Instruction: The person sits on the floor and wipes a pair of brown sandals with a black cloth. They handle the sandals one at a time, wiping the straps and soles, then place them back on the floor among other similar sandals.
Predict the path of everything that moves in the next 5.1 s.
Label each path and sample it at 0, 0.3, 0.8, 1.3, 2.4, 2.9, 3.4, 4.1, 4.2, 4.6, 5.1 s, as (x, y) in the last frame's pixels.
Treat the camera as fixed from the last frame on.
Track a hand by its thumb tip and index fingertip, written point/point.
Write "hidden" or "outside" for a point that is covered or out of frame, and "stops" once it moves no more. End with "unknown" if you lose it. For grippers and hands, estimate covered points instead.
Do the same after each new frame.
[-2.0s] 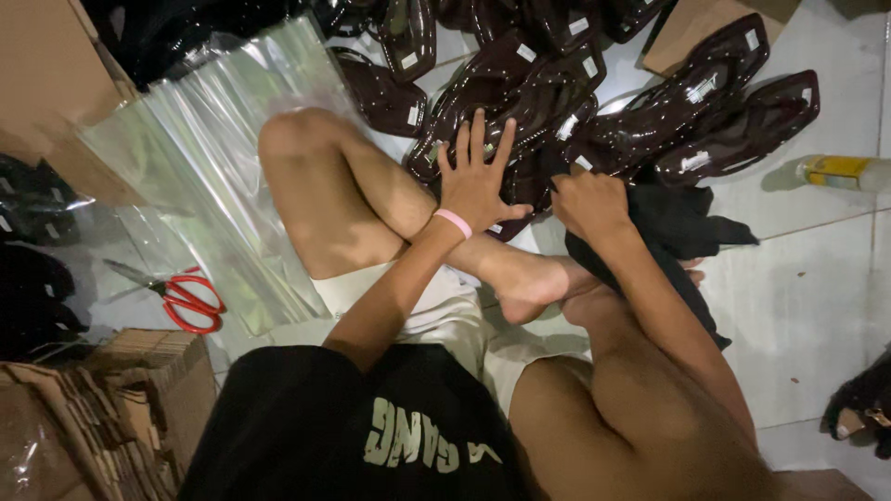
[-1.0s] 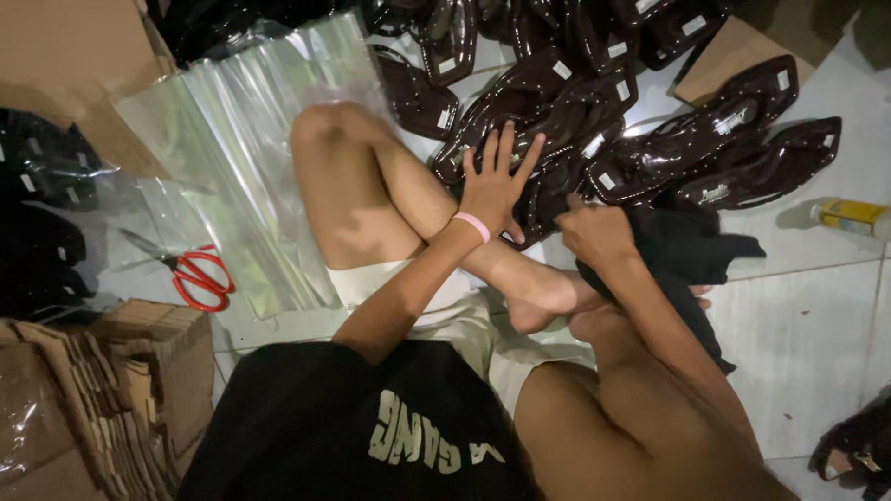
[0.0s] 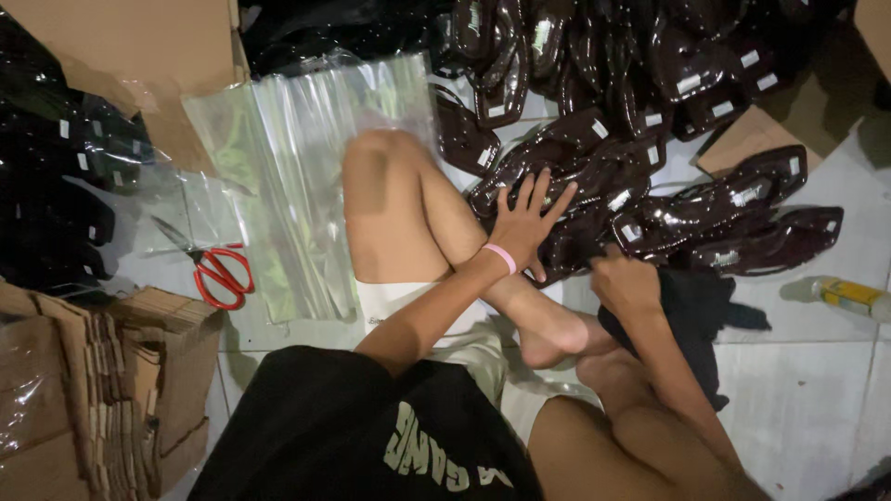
black cloth: (689, 309) (696, 314) (688, 294) (678, 297) (676, 305) (667, 293) (645, 281) (632, 303) (630, 302) (628, 295) (642, 312)
glossy brown sandal: (592, 195) (604, 196) (630, 184) (637, 182) (630, 180) (594, 185) (563, 216) (566, 241) (559, 249) (574, 240) (631, 259)
left hand: (538, 279)/(572, 182) (546, 267)/(567, 179) (554, 245)/(556, 188) (554, 248)/(555, 200) (552, 250)/(551, 205) (550, 247)/(547, 197) (520, 266)/(519, 211) (533, 300)/(535, 252) (526, 284)/(529, 250) (439, 133)/(440, 89) (440, 138)/(434, 122)
right hand: (597, 269)/(596, 270) (612, 268)/(609, 263) (597, 217)/(608, 219) (593, 225)/(605, 229) (590, 236)/(599, 233) (572, 240)/(583, 239) (640, 203)/(657, 229) (652, 219)/(670, 209) (655, 220)/(674, 214) (654, 214)/(667, 201) (710, 254)/(726, 230)

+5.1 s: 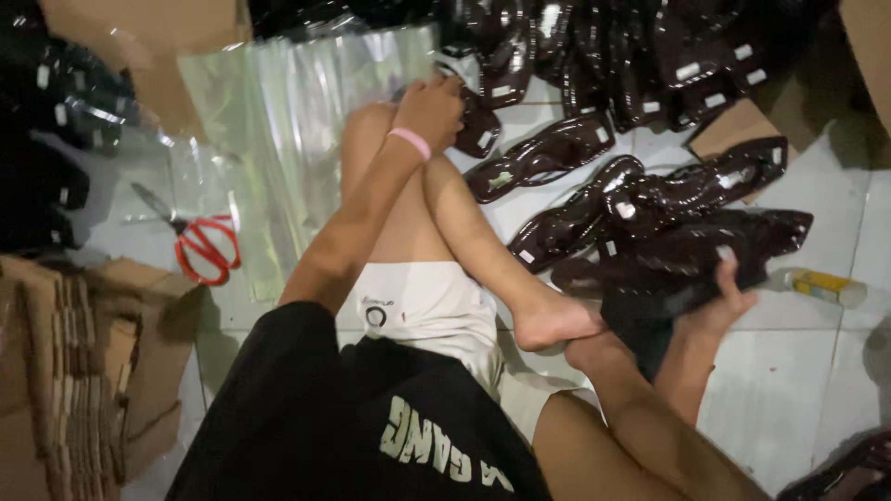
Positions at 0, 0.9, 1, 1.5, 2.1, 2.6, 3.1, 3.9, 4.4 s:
black cloth: (647, 317) (730, 442) (726, 439) (732, 446) (716, 436) (759, 412) (800, 384) (797, 400) (801, 399)
clear bottle with yellow label and green cap: (835, 289) (835, 289) (835, 289) (835, 289) (835, 289) (835, 289) (835, 289) outside (869, 384)
glossy brown sandal: (654, 267) (764, 401) (786, 407) outside outside outside hidden hidden hidden
glossy brown sandal: (466, 114) (616, 351) (647, 376) (669, 344) (644, 337) (656, 310) (652, 319) (650, 312) (661, 312)
left hand: (454, 129)/(449, 113) (659, 395)/(649, 370) (686, 416)/(670, 385) (638, 388)/(657, 388) (661, 338)/(671, 295) (631, 322)/(660, 291) (615, 315)/(652, 300) (624, 314)/(641, 293) (645, 316)/(646, 293)
right hand: (721, 263)/(737, 240) (774, 437)/(784, 448) (739, 421)/(744, 436) (703, 400)/(694, 399) (684, 367)/(685, 405) (843, 385)/(856, 398) outside (743, 346)/(691, 303) (752, 347)/(695, 313)

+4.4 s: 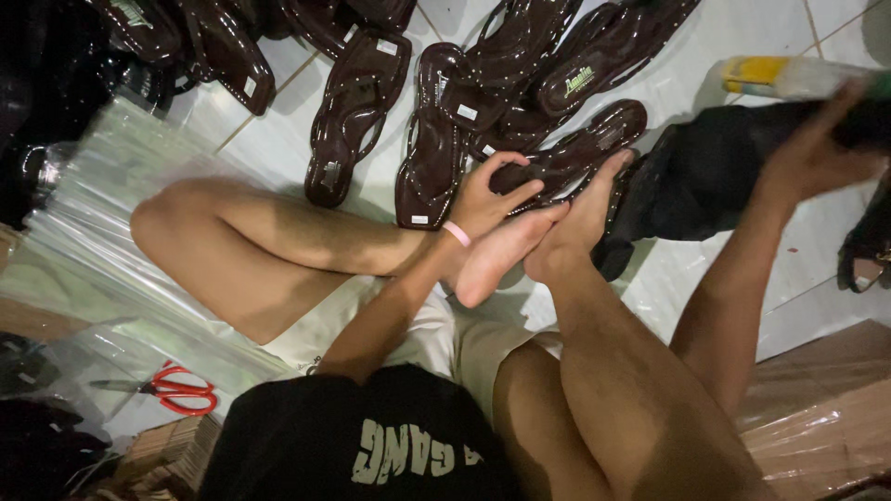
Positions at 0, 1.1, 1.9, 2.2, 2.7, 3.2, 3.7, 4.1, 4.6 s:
black cloth: (717, 170) (694, 157) (683, 153) (704, 150) (688, 160) (708, 175) (708, 184) (707, 183) (715, 191)
clear bottle with yellow label and green cap: (807, 79) (794, 64) stops
glossy brown sandal: (571, 157) (566, 161) (559, 166) (570, 156) (564, 166) (582, 151) (618, 73) (659, 78) (659, 78)
glossy brown sandal: (526, 111) (526, 111) (526, 111) (526, 111) (526, 111) (526, 111) (526, 111) (554, 84) (536, 176)
left hand: (534, 190)/(524, 165) (526, 184)/(520, 160) (530, 189)/(520, 162) (528, 186)/(521, 162) (530, 185)/(522, 161) (532, 192)/(529, 161) (574, 119)/(561, 85) (621, 117)/(615, 42) (522, 212)/(520, 186)
right hand: (629, 158)/(575, 152) (591, 203)/(594, 200) (582, 211)/(591, 201) (616, 193)/(619, 192) (606, 197)/(605, 192) (638, 173)/(647, 178) (632, 188)/(640, 194) (616, 192)/(625, 196) (628, 165)/(606, 166)

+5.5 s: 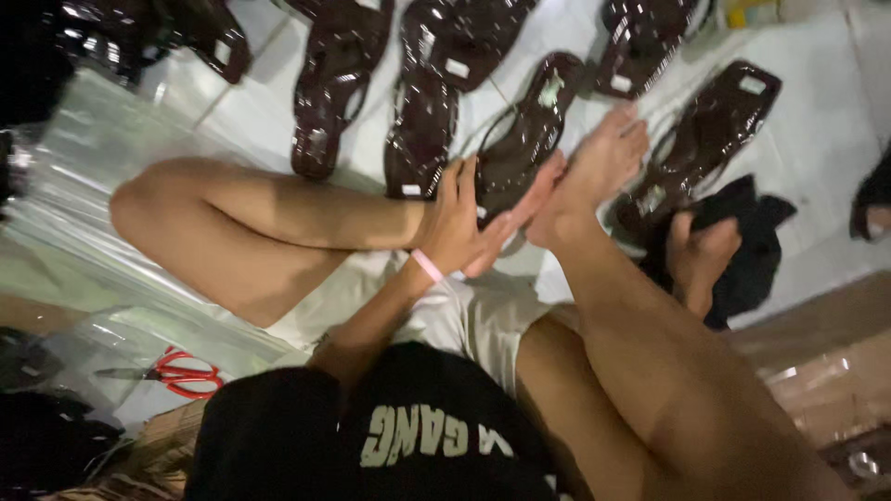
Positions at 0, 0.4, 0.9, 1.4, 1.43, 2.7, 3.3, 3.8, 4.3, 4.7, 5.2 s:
black cloth: (731, 250) (739, 262) (729, 256) (724, 255) (728, 252) (716, 211) (709, 195) (677, 201) (701, 209) (712, 212) (716, 216)
glossy brown sandal: (522, 139) (517, 133) (512, 125) (488, 175) (487, 176) (343, 167) (350, 142) (491, 178) (554, 49) stops
glossy brown sandal: (338, 81) (338, 81) (338, 81) (338, 81) (338, 81) (338, 81) (338, 81) (338, 81) (358, 99) (504, 182) (591, 135)
left hand: (499, 213)/(469, 158) (491, 197)/(467, 142) (462, 181)/(449, 140) (421, 194)/(416, 159) (419, 194)/(414, 159) (261, 140)/(230, 108) (266, 99)/(236, 84) (442, 129)/(415, 74) (376, 143)/(345, 124) (506, 232)/(481, 204) (516, 180)/(524, 156)
right hand: (634, 104)/(643, 114) (640, 105)/(644, 114) (635, 102)/(642, 114) (617, 116)/(627, 125) (616, 117)/(626, 125) (674, 176)/(680, 163) (687, 180)/(698, 190) (663, 181)/(668, 176) (586, 132)/(590, 134) (587, 127)/(584, 132) (569, 161)/(552, 166)

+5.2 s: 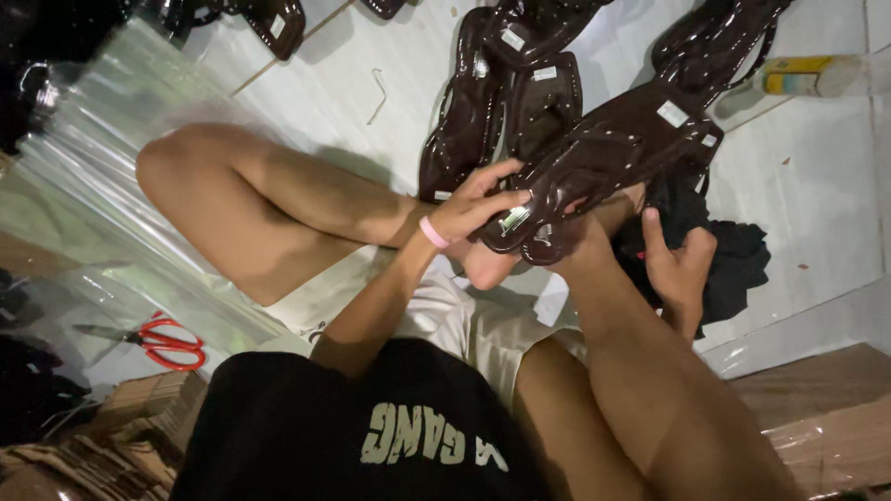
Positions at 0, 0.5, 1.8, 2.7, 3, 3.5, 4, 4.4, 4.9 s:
black cloth: (707, 257) (710, 249) (711, 192) (676, 205) (666, 212) (645, 213) (656, 203) (675, 181) (752, 176)
glossy brown sandal: (601, 164) (524, 90) (536, 94) (593, 108) stops
glossy brown sandal: hidden hidden hidden hidden hidden outside (178, 45) (317, 102) (343, 95)
glossy brown sandal: hidden hidden hidden (211, 13) (211, 13) outside (225, 52) (357, 198) (380, 185)
left hand: (525, 197)/(535, 175) (488, 144)/(499, 123) (499, 155)/(499, 133) (453, 151)/(451, 125) (215, 22)/(202, 34) outside/(201, 3) (177, 67)/(164, 51) (327, 205)/(299, 194) (351, 108)/(309, 75)
right hand: (575, 187)/(558, 189) (627, 193)/(644, 199) (584, 134)/(601, 139) (537, 153)/(529, 158) (526, 138)/(511, 144) (520, 131)/(500, 135) (567, 150)/(537, 147) (599, 151)/(564, 141) (612, 144)/(569, 130)

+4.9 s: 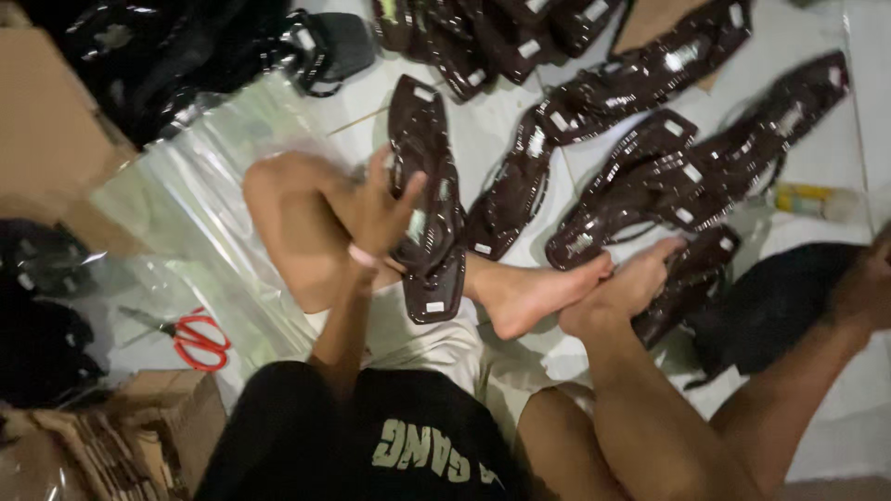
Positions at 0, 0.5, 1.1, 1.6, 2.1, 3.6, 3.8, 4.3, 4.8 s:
black cloth: (780, 306) (748, 310) (787, 329) (767, 301) (731, 333) (712, 313) (715, 311) (717, 315) (720, 358)
clear bottle with yellow label and green cap: (833, 205) (827, 225) (882, 304) (814, 226) (859, 236) stops
glossy brown sandal: (422, 167) (577, 227) (619, 214) (620, 211) (644, 219) (631, 214) (638, 212) (649, 217) (690, 307)
left hand: (426, 179)/(398, 146) (567, 243)/(559, 206) (596, 270)/(586, 198) (607, 269)/(607, 215) (625, 280)/(625, 228) (605, 282)/(610, 225) (604, 282)/(615, 223) (608, 284)/(617, 230) (616, 334)/(634, 289)
right hand: (650, 251)/(611, 231) (664, 250)/(612, 229) (679, 255)/(633, 249) (847, 254)/(855, 259) (632, 297)/(639, 297) (629, 269)/(640, 276) (631, 245)/(642, 255) (627, 264)/(641, 270) (739, 323)/(738, 318)

